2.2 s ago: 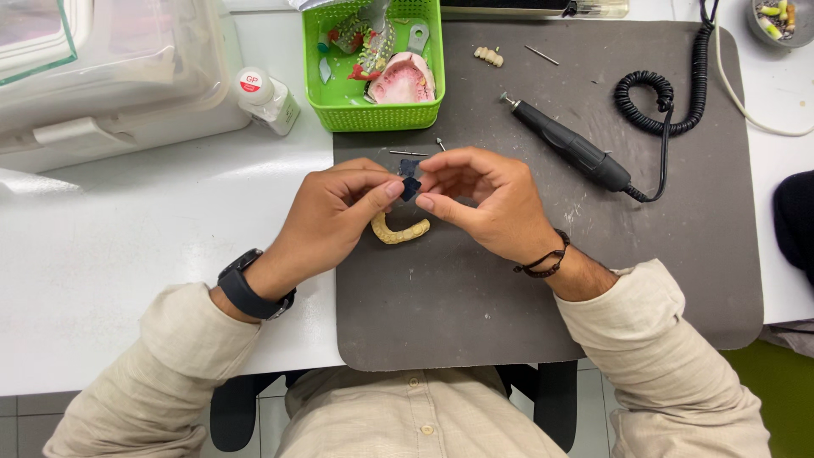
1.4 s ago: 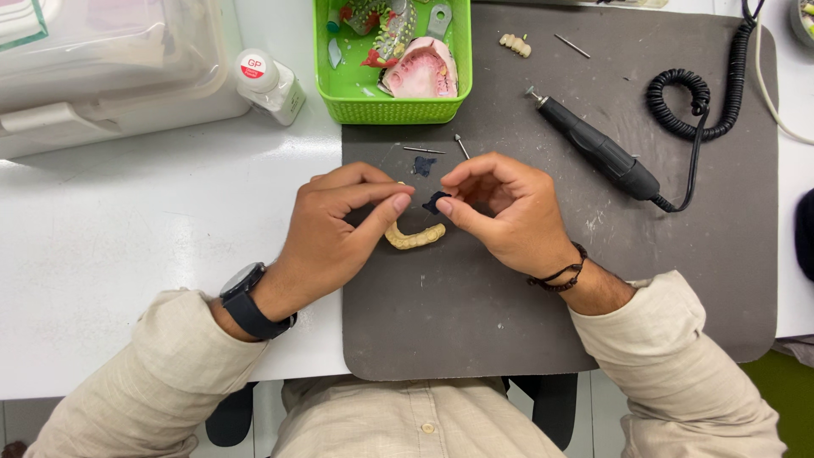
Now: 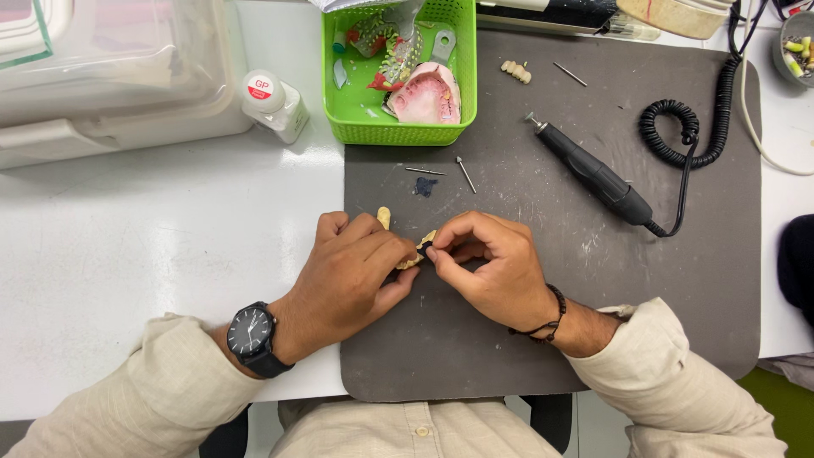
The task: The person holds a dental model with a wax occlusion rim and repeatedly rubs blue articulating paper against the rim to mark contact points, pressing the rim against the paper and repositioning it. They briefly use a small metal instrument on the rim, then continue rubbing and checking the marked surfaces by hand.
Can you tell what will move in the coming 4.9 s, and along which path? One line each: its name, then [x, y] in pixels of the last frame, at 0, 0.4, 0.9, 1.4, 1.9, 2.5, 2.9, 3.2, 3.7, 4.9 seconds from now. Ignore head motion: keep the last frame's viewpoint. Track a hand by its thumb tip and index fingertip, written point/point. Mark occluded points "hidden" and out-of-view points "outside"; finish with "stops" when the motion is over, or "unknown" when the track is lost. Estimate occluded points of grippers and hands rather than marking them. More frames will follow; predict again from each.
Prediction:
yellow dental arch model: [407, 256] [407, 262] [405, 258] [409, 263] [409, 257] [413, 256] [423, 249] [425, 245] [410, 256] [430, 254]
dark blue articulating paper piece: [426, 248] [428, 258] [433, 251] [432, 258] [432, 258] [428, 265] [432, 261] [434, 254] [429, 266] [434, 264]
left hand: [411, 275]/[410, 262] [418, 280]/[412, 255] [417, 257]/[410, 201] [424, 276]/[425, 227] [405, 257]/[397, 205] [420, 289]/[413, 281] [423, 280]/[416, 275] [424, 277]/[422, 262] [407, 261]/[396, 247] [425, 283]/[417, 279]
right hand: [432, 253]/[439, 244] [432, 261]/[442, 248] [444, 265]/[454, 240] [436, 266]/[451, 256] [437, 264]/[452, 259] [430, 271]/[449, 264] [434, 267]/[449, 256] [433, 262]/[447, 252] [432, 272]/[450, 261] [438, 267]/[456, 250]

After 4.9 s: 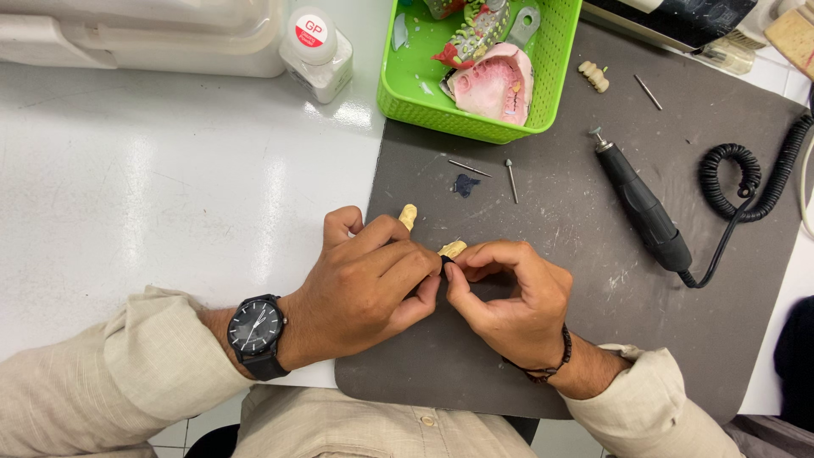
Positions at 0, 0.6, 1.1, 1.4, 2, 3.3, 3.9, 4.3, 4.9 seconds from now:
yellow dental arch model: [446, 251] [449, 252] [440, 253] [430, 243] [436, 241] [425, 260] stops
left hand: [434, 279]/[429, 275] [435, 277]/[433, 268] [428, 287]/[424, 280] [421, 268]/[422, 261] [420, 265]/[423, 255] [418, 286]/[438, 248] [420, 288]/[448, 241] stops
right hand: [449, 264]/[473, 252] [448, 268]/[473, 257] [461, 267]/[456, 236] [457, 258]/[458, 232] [452, 257]/[451, 231] [440, 284]/[442, 263] [442, 278]/[441, 263] stops

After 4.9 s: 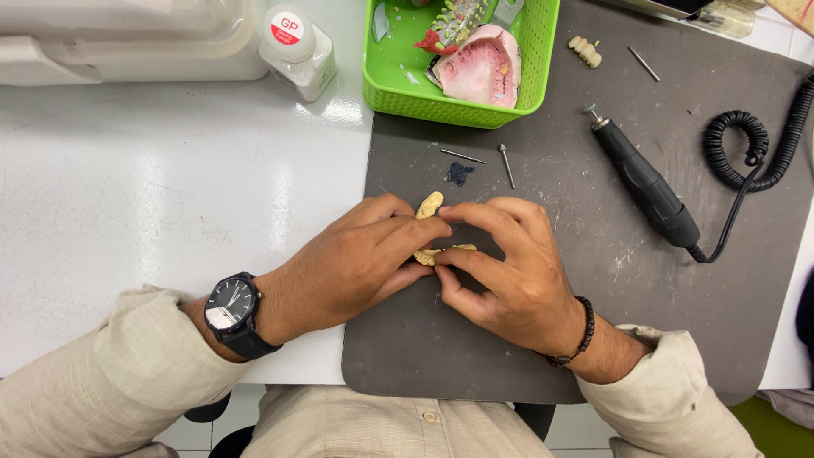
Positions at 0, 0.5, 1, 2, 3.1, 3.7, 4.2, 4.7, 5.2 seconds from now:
yellow dental arch model: [426, 253] [426, 254] [442, 254] [432, 245] [423, 244] [429, 245] [434, 238] [428, 241] [437, 239]
dark blue articulating paper piece: hidden hidden [451, 262] [437, 253] [434, 252] [435, 253] [444, 241] [448, 242] [452, 244]
left hand: [424, 280]/[447, 234] [423, 283]/[446, 235] [416, 281]/[437, 258] [420, 270]/[426, 251] [410, 272]/[423, 250] [417, 265]/[425, 249] [413, 265]/[431, 239] [421, 262]/[440, 228] [416, 263]/[437, 250]
right hand: [447, 270]/[443, 255] [444, 273]/[444, 257] [459, 281]/[464, 245] [452, 266]/[454, 245] [449, 267]/[451, 243] [449, 266]/[451, 242] [461, 255]/[463, 226] [445, 256]/[441, 239] [476, 253]/[480, 226]

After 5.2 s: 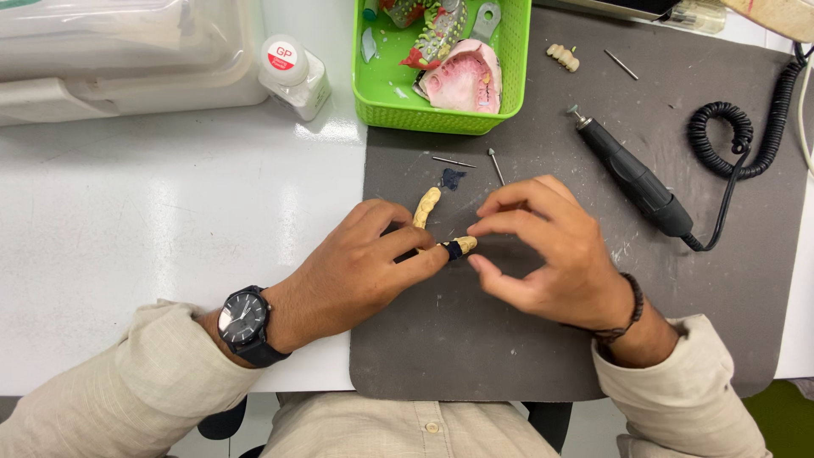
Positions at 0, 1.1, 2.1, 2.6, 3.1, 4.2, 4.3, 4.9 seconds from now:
yellow dental arch model: [438, 246] [428, 245] [442, 252] [431, 248] [426, 247] [420, 231] stops
dark blue articulating paper piece: [452, 249] [438, 253] [452, 232] [438, 247] [431, 255] [433, 231] [429, 235] [431, 241]
left hand: [419, 270]/[438, 255] [412, 271]/[425, 252] [427, 278]/[433, 235] [413, 268]/[425, 251] [415, 272]/[421, 256] [407, 248]/[421, 230] [401, 250]/[417, 230] [408, 258]/[421, 235]
right hand: [476, 256]/[477, 230] [473, 260]/[475, 244] [475, 259]/[471, 236] [459, 260]/[454, 235] [447, 269]/[446, 247] [449, 246]/[447, 226] stops

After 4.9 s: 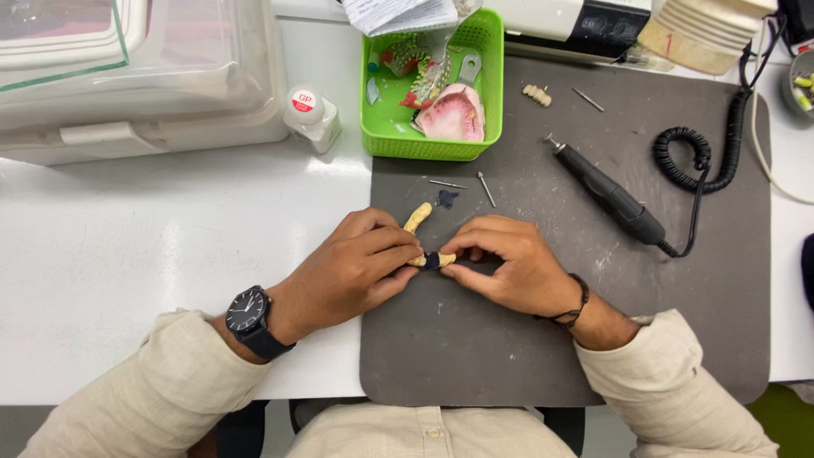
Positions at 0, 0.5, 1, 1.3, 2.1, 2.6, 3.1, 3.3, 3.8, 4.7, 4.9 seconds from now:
yellow dental arch model: [420, 257] [438, 255] [423, 256] [415, 266] [430, 270] [429, 272] [427, 273] [427, 274] [425, 275] stops
dark blue articulating paper piece: [431, 261] [443, 238] [431, 246] [428, 267] [425, 276] stops
left hand: [411, 277]/[422, 255] [419, 270]/[424, 236] [413, 281]/[424, 246] [405, 287]/[422, 259] [408, 293]/[414, 280] [408, 292]/[412, 279] [407, 292]/[414, 277] [408, 294]/[414, 275] [404, 294]/[410, 276] stops
right hand: [449, 269]/[445, 248] [469, 261]/[461, 239] [453, 264]/[447, 243] [443, 279]/[440, 255] [444, 288]/[443, 265] stops

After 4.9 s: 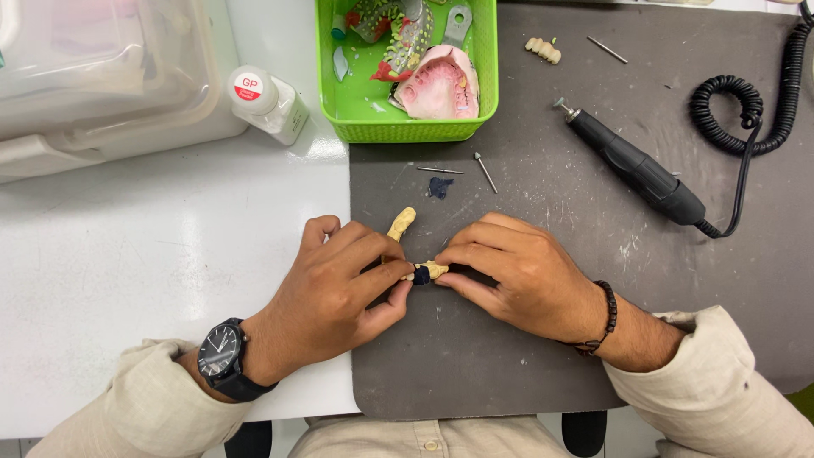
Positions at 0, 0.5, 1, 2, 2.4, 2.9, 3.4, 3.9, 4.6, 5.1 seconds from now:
dark blue articulating paper piece: [421, 275] [422, 276] [424, 276] [422, 270] [423, 272] [425, 273] [426, 277] [414, 241] stops
small ivory tooth crown: hidden hidden hidden hidden hidden hidden hidden [425, 284] [435, 302] [411, 283]
left hand: [404, 290]/[407, 277] [406, 292]/[409, 276] [406, 292]/[409, 281] [405, 291]/[410, 273] [407, 294]/[411, 276] [407, 288]/[413, 275] [410, 291]/[416, 278] [418, 298]/[421, 278] [433, 321]/[439, 290] [411, 303]/[411, 277]
right hand: [445, 284]/[444, 260] [445, 287]/[444, 260] [445, 288]/[445, 262] [443, 284]/[442, 258] [444, 284]/[444, 258] [448, 283]/[445, 259] [448, 287]/[445, 263] [444, 278]/[446, 252] [447, 295]/[453, 281] [590, 172]/[622, 102]

